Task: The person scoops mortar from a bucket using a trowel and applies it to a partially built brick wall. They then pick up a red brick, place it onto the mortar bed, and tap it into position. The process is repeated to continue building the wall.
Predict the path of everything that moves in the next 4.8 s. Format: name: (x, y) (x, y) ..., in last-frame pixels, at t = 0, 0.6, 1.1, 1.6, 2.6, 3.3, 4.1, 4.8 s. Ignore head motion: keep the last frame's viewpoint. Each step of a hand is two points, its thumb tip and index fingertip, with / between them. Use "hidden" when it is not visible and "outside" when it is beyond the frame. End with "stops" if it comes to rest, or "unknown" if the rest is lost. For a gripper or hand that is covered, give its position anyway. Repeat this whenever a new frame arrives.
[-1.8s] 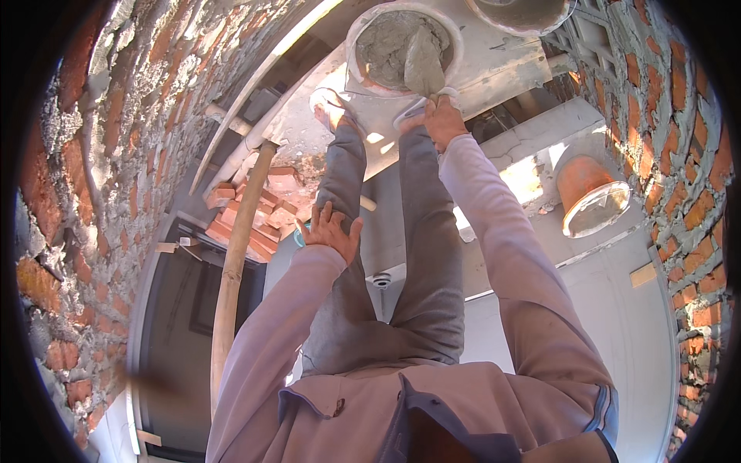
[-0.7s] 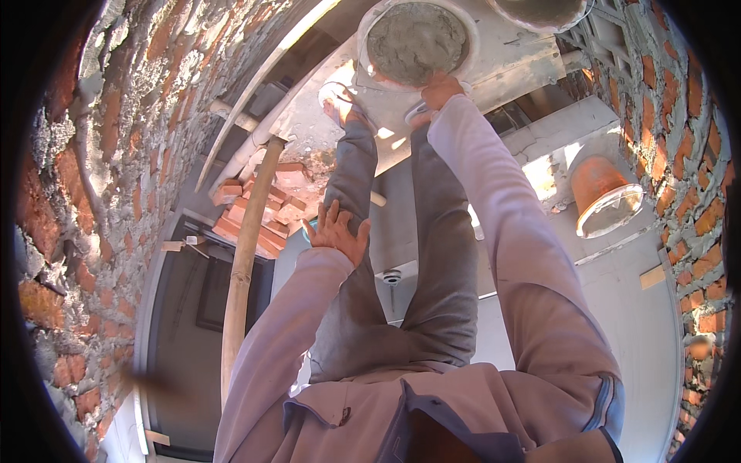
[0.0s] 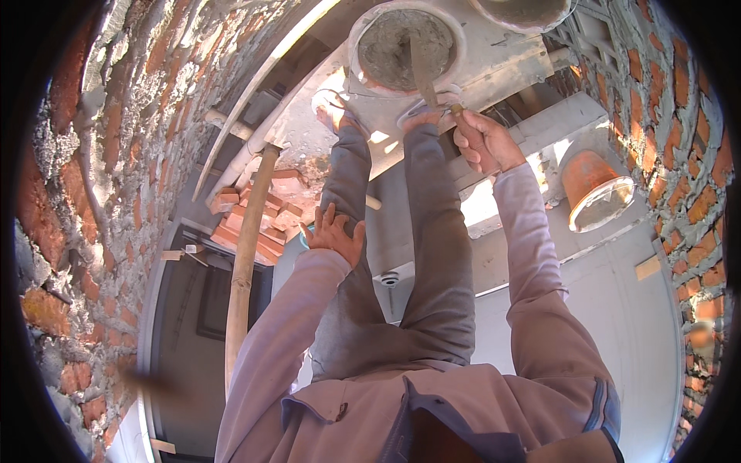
steel trowel with wooden handle: (428, 86) (472, 81) (415, 74) (424, 75) (440, 86) (408, 79) (465, 167) hidden
right hand: (468, 108)/(446, 118) (481, 122)/(486, 108) (457, 91)/(433, 93) (422, 106)/(428, 114) (425, 124)/(442, 114) (398, 106)/(405, 101) (554, 259)/(567, 239) unknown

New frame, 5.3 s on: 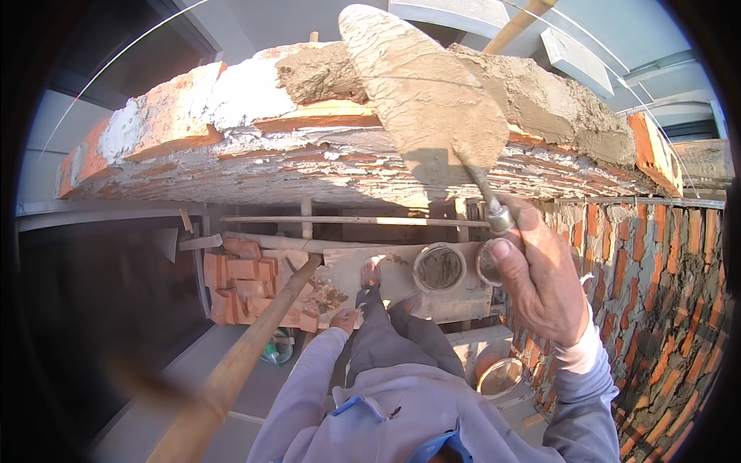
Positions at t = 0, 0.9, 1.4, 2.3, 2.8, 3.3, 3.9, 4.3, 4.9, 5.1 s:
steel trowel with wooden handle: (442, 122) (456, 282) (436, 285) (428, 282) (446, 292) (500, 273) (469, 17) (495, 44) (468, 82) (528, 116)
left hand: (357, 313)/(354, 313) (372, 345)/(362, 327) (368, 339)/(362, 323) (364, 337)/(359, 323) (373, 337)/(364, 322) (384, 303)/(374, 293) (355, 337)/(348, 332) (353, 310)/(348, 304) (362, 303)/(358, 302) (367, 295)/(365, 295)
right hand: (498, 233)/(504, 188) (452, 296)/(459, 286) (433, 299)/(435, 303) (417, 292)/(419, 292) (439, 316)/(442, 314) (535, 333)/(537, 323) (565, 123)/(568, 77) (554, 151)/(552, 95) (591, 195)/(580, 166) (614, 219)/(604, 186)

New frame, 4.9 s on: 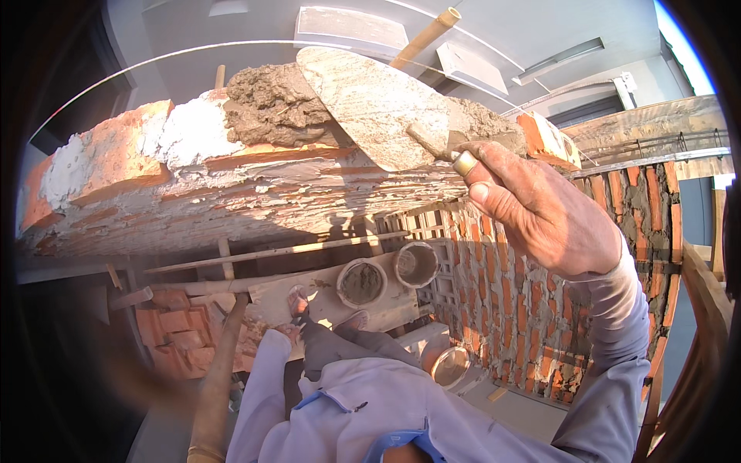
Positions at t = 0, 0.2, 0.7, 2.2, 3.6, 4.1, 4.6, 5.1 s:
steel trowel with wooden handle: (396, 123) (437, 141) (385, 128) (547, 184) hidden (445, 363) (401, 295) (271, 310)
left hand: (299, 330)/(295, 330) (302, 321)/(300, 322) (301, 325)/(298, 328) (293, 330)/(289, 331) (281, 330)/(273, 331) (306, 351)/(299, 330) (275, 364)/(263, 356) (295, 383)/(282, 381)
right hand: (486, 187)/(478, 170) (508, 199)/(499, 180) (437, 224)/(434, 191) (554, 255)/(563, 230) unknown

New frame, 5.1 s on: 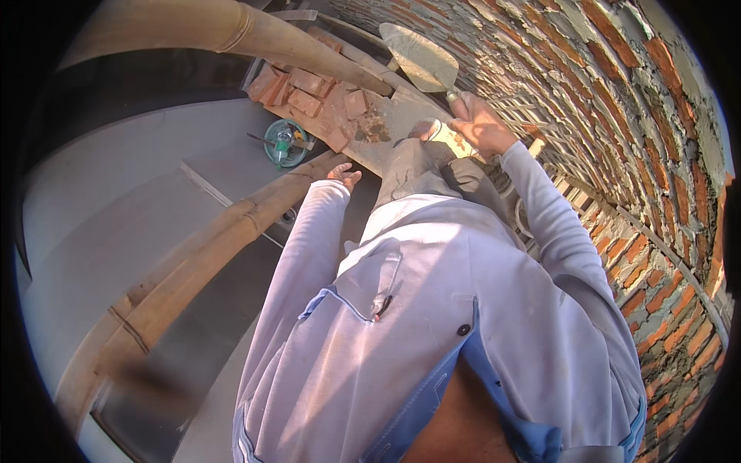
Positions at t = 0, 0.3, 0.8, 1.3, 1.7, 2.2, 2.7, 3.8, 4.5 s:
steel trowel with wooden handle: (428, 67) (380, 43) (371, 19) (445, 16) (424, 9) (388, 11) (475, 86) (517, 234) (520, 248)
red brick: (314, 59) (314, 59) (314, 59) (314, 59) (314, 58) (329, 106) (389, 140) hidden hidden
left hand: (359, 175)/(350, 165) (369, 177)/(363, 177) (345, 113)/(336, 121) (329, 53)/(308, 67) (334, 56)/(306, 66) (327, 132)/(333, 116) (383, 172)/(383, 137) unknown
right hand: (452, 123)/(462, 113) (404, 81)/(410, 79) (405, 43)/(403, 48) (417, 92)/(418, 97) (405, 92)/(408, 98) (420, 52)/(421, 59) (491, 116)/(505, 123) (497, 252)/(494, 261) (499, 264)/(493, 270)

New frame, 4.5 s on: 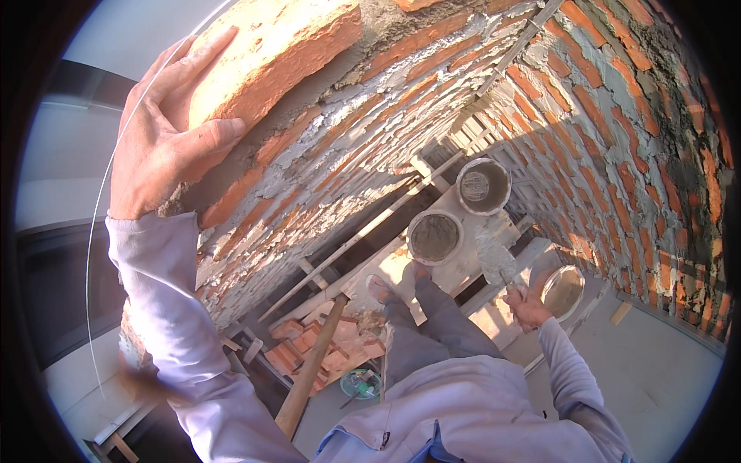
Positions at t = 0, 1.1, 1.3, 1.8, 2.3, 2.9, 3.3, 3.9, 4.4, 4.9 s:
red brick: (276, 60) (279, 61) (266, 69) (274, 62) (244, 88) (241, 85) (248, 74) (237, 79) (221, 93) (239, 82)
left hand: (233, 133)/(227, 35) (257, 125)/(185, 62) (233, 136)/(179, 79) (252, 116)/(191, 61) (213, 134)/(182, 93) (208, 140)/(193, 101) (221, 134)/(199, 93) (223, 129)/(204, 98) (216, 128)/(206, 118) (224, 129)/(216, 102)

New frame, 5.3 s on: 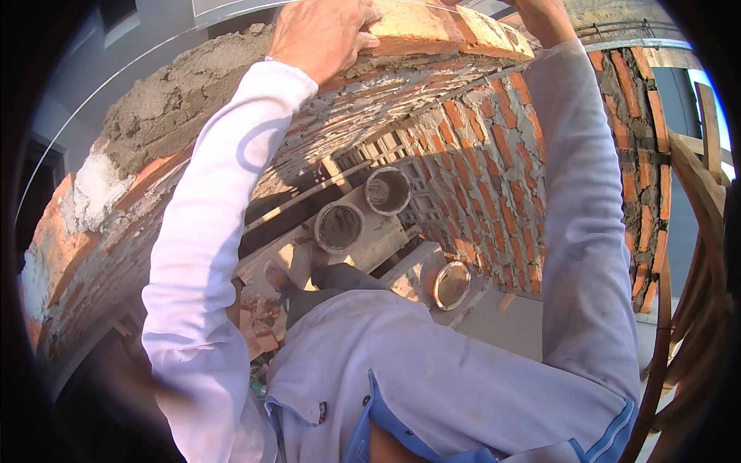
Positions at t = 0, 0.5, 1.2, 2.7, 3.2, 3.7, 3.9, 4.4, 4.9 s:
steel trowel with wooden handle: hidden hidden hidden hidden (426, 114) (391, 100) (362, 103) (296, 130) (384, 239)
red brick: (396, 27) (399, 30) (390, 42) (406, 42) (385, 50) (382, 48) (375, 49) hidden hidden
left hand: (375, 41)/(370, 21) (372, 41)/(368, 15) (369, 42)/(361, 22) (367, 36)/(369, 14) (327, 26)/(358, 13) (327, 19)/(357, 12) (327, 18)/(350, 12) (338, 23)/(338, 18) (352, 46)/(348, 11)
right hand: outside outside outside outside (395, 133)/(391, 137) (330, 117)/(336, 118) (296, 129)/(310, 126) (248, 210)/(232, 181) (377, 280)/(379, 276)

